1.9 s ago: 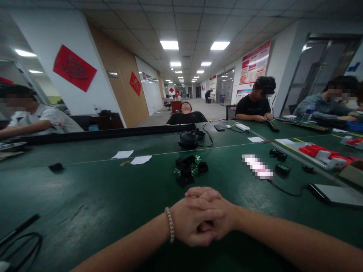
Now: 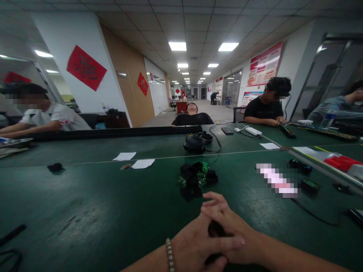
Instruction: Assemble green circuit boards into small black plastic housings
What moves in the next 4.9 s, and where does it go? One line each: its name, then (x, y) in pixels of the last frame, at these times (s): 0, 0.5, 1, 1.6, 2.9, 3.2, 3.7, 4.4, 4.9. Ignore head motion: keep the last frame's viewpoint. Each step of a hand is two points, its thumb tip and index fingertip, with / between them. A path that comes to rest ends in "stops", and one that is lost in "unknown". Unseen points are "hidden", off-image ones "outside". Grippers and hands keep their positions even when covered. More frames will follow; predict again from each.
small black plastic housing: (212, 178) (214, 181) (209, 191) (205, 206) (206, 206) (205, 204) (205, 203) (205, 204) (206, 206)
left hand: (223, 265)/(245, 243) (213, 237)/(219, 237) (204, 210)/(203, 194) (204, 211)/(199, 197) (199, 207)/(199, 199) (199, 205)/(197, 200) (199, 204)/(199, 206) (199, 204)/(200, 203) (199, 204)/(198, 203)
right hand: (212, 249)/(201, 212) (214, 186)/(210, 175) (214, 195)/(212, 186) (209, 217)/(208, 201) (212, 206)/(207, 199) (212, 203)/(211, 206) (213, 202)/(211, 206) (211, 206)/(213, 209) (210, 210)/(213, 209)

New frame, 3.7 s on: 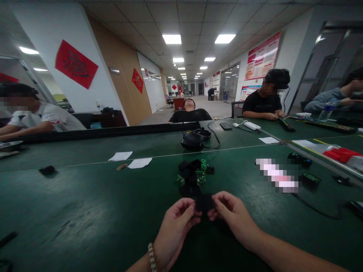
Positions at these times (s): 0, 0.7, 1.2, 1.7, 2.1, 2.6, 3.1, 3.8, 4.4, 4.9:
right hand: (212, 201)/(211, 204) (210, 206)/(212, 207) (210, 209)/(212, 207) (210, 208)/(211, 209) (210, 207)/(210, 209) (209, 207)/(211, 208) (208, 208)/(211, 209) (209, 206)/(211, 208) stops

